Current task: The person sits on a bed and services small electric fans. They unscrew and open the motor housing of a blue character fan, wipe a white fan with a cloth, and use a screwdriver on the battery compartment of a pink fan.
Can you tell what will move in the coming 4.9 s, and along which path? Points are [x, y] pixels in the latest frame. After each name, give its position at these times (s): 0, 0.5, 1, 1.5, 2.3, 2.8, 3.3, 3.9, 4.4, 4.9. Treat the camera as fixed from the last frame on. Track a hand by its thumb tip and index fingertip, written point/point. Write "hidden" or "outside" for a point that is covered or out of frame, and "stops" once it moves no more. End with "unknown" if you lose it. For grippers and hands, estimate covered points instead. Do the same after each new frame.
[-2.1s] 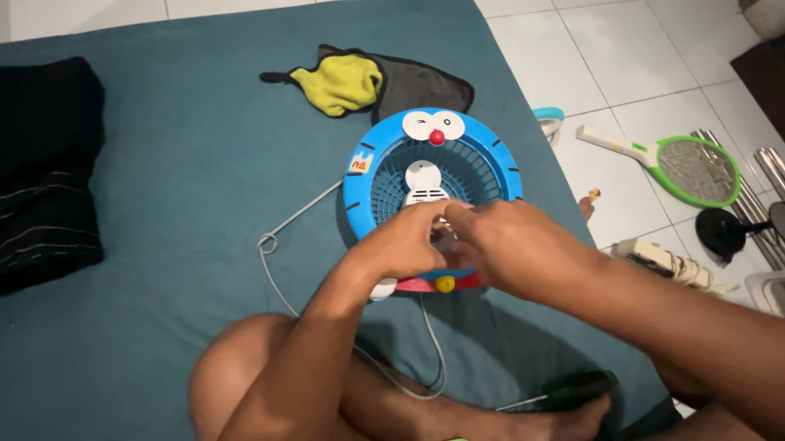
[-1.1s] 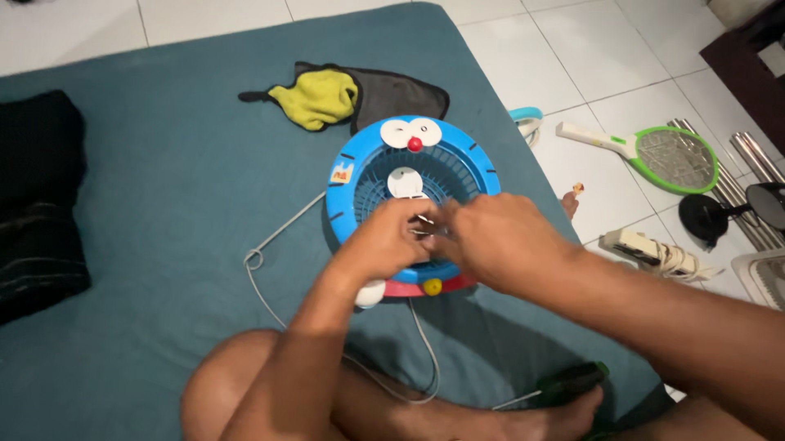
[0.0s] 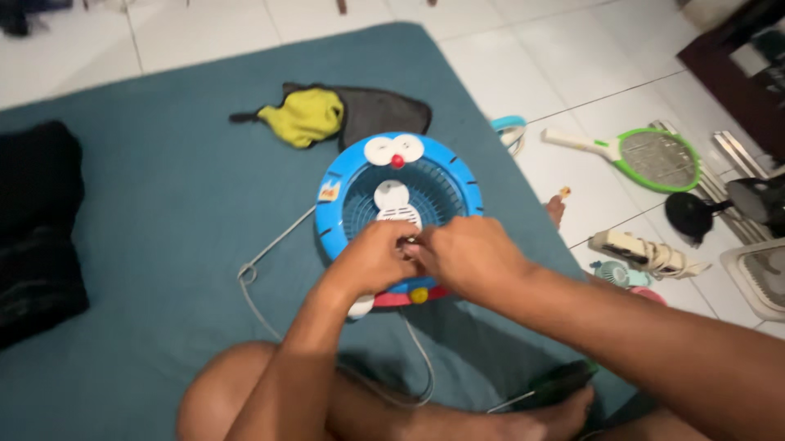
blue Doraemon character fan: [399, 218] [399, 219] [373, 217] [349, 215] [389, 219] [400, 197] stops
clear and yellow screwdriver: [408, 246] [398, 246] [352, 261] hidden hidden hidden hidden hidden hidden hidden
left hand: [423, 265]/[428, 248] [411, 265]/[415, 251] [358, 275]/[363, 252] [338, 257]/[341, 237] [375, 298]/[377, 270] [383, 295]/[385, 269] [373, 291]/[377, 265] [361, 262]/[376, 238] unknown
right hand: [425, 257]/[439, 247] [408, 251]/[431, 250] [371, 266]/[374, 265] [329, 251]/[309, 233] [394, 279]/[405, 268] [519, 211]/[518, 216] [494, 223]/[498, 225] [491, 230]/[498, 221] [483, 222]/[492, 220] [491, 217]/[491, 215]

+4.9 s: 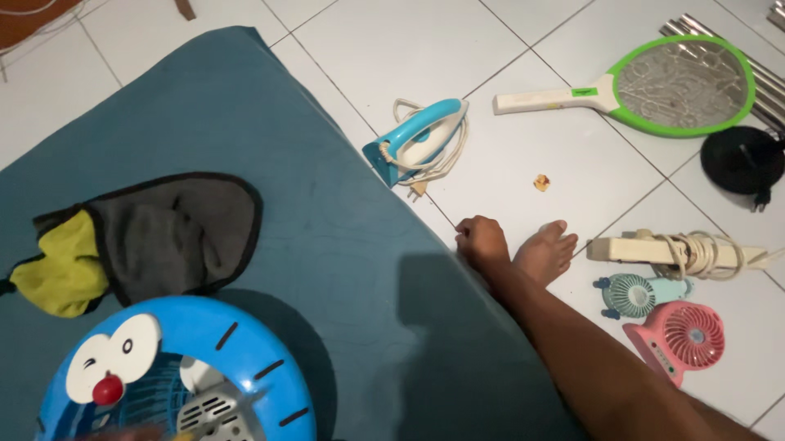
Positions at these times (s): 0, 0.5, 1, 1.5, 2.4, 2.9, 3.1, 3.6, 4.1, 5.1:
blue Doraemon character fan: [178, 394] [178, 394] [178, 394] [178, 394] [178, 394] [178, 394] [178, 394] [178, 394] [178, 394] [221, 403]
clear and yellow screwdriver: hidden outside [50, 425] [43, 433] [81, 425] [115, 420] [146, 423] outside outside outside
left hand: outside/[187, 406] outside/[94, 420] [69, 427]/[73, 393] outside/[54, 397] [79, 435]/[96, 395] [119, 435]/[134, 392] outside/[165, 409] outside outside/[247, 438] outside/[267, 439]
right hand: [454, 233]/[456, 227] [482, 203]/[475, 198] outside/[270, 436] [327, 422]/[308, 419] [311, 430]/[298, 430] [312, 433]/[279, 416] [302, 439]/[292, 405] outside outside/[256, 437] outside

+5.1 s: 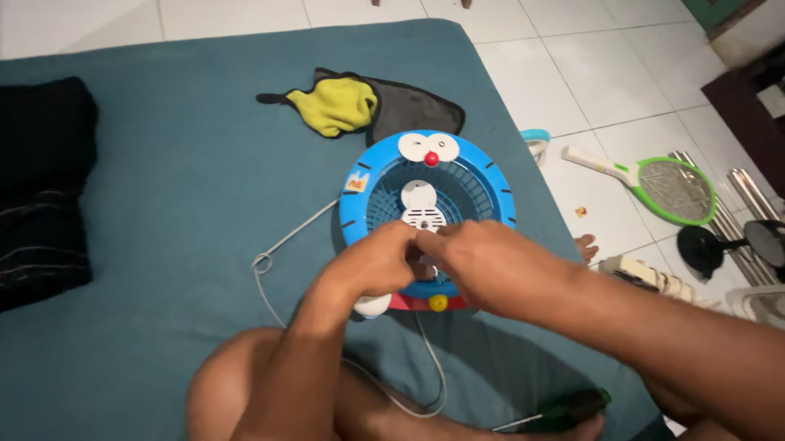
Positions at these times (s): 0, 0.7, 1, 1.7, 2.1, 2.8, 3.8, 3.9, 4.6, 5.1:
clear and yellow screwdriver: [427, 255] [428, 257] [430, 262] [431, 265] [429, 264] [436, 266] [447, 271] [439, 278] hidden hidden
left hand: [425, 273]/[435, 258] [424, 272]/[436, 254] [420, 270]/[430, 260] [422, 270]/[432, 259] [421, 270]/[429, 260] [420, 269]/[429, 259] [423, 267]/[429, 255] [418, 270]/[427, 257] [411, 255]/[410, 241] [403, 269]/[412, 247]
right hand: [435, 270]/[424, 244] [427, 266]/[435, 246] [424, 265]/[444, 255] [429, 271]/[434, 247] [425, 264]/[433, 248] [422, 264]/[431, 249] [422, 259]/[440, 248] [436, 277]/[429, 245] [413, 273]/[413, 246] [401, 266]/[418, 258]

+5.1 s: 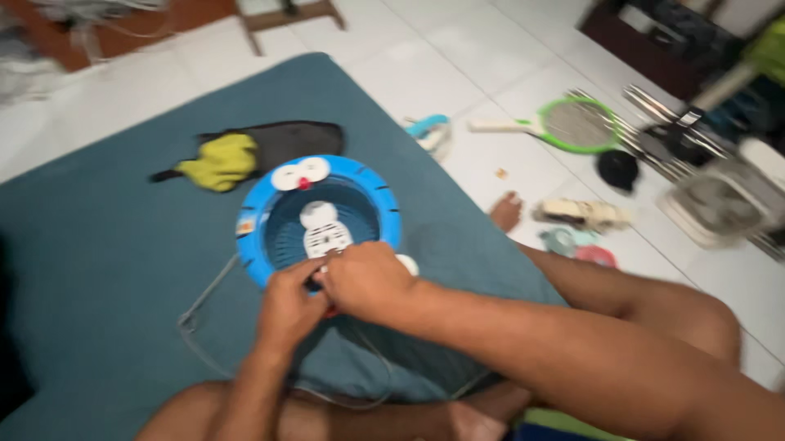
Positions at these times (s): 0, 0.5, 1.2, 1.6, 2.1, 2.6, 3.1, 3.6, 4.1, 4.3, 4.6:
blue Doraemon character fan: [319, 233] [324, 233] [285, 191] [155, 219] [229, 98] [238, 130] [280, 250] [290, 234] [129, 165] [135, 144] [260, 196]
clear and yellow screwdriver: hidden hidden [453, 227] [437, 257] [377, 419] stops
left hand: [326, 283]/[328, 261] [326, 280]/[329, 263] [244, 230]/[196, 219] [113, 252]/[84, 248] [197, 185]/[172, 179] [246, 202]/[197, 213] [283, 275]/[248, 300] [232, 244]/[175, 221] [108, 240]/[39, 239] [107, 218]/[8, 229] [172, 231]/[76, 187]
right hand: [313, 282]/[329, 269] [324, 276]/[335, 260] [495, 213]/[478, 219] [473, 228]/[460, 237] [279, 240]/[280, 231] [315, 263]/[307, 268] [364, 303]/[354, 290] [398, 252]/[365, 242] [471, 212]/[457, 224] [409, 333]/[412, 318] [428, 117]/[435, 111]

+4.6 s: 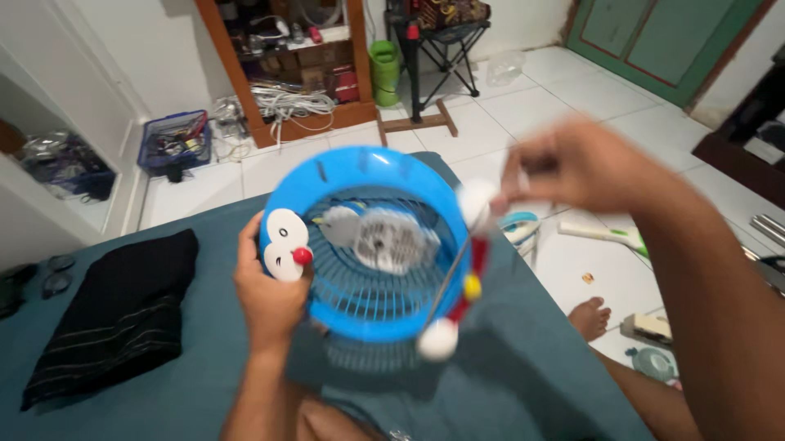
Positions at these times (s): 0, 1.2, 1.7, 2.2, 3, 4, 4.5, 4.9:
blue Doraemon character fan: [368, 245] [395, 271] [403, 302] [422, 306] [565, 220] [580, 242] stops
cream power strip with wrapped cord: [650, 328] [650, 328] [650, 328] [650, 328] [650, 328] [686, 322] [688, 339] [688, 339]
left hand: [308, 256]/[268, 216] [337, 269]/[303, 220] [359, 265]/[344, 226] [385, 261]/[385, 219] [538, 190]/[578, 146] [556, 255]/[569, 214] [540, 252]/[543, 213] [498, 274]/[496, 237]
right hand: [502, 206]/[510, 203] [478, 264]/[491, 239] [472, 310]/[462, 298] [488, 345]/[477, 332] [563, 294]/[563, 288] [719, 343]/[713, 336] outside outside

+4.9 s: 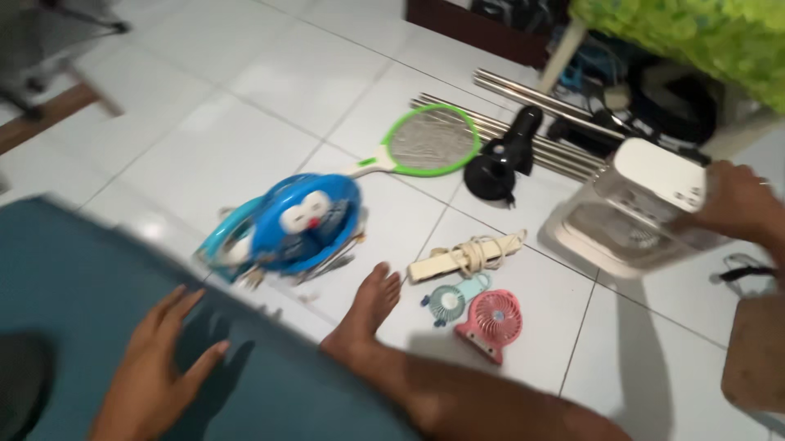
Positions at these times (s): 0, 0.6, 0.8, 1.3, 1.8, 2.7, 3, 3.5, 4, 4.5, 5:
white box cooler fan: [638, 211] outside outside outside outside outside outside outside outside outside outside
white lid with handwriting: [662, 174] outside outside hidden [152, 405] outside stops
left hand: [224, 345]/[195, 292] outside outside outside outside outside outside outside outside outside outside
right hand: [666, 231]/[689, 185] outside/[72, 382] outside outside [296, 352]/[277, 296] outside outside outside outside outside outside

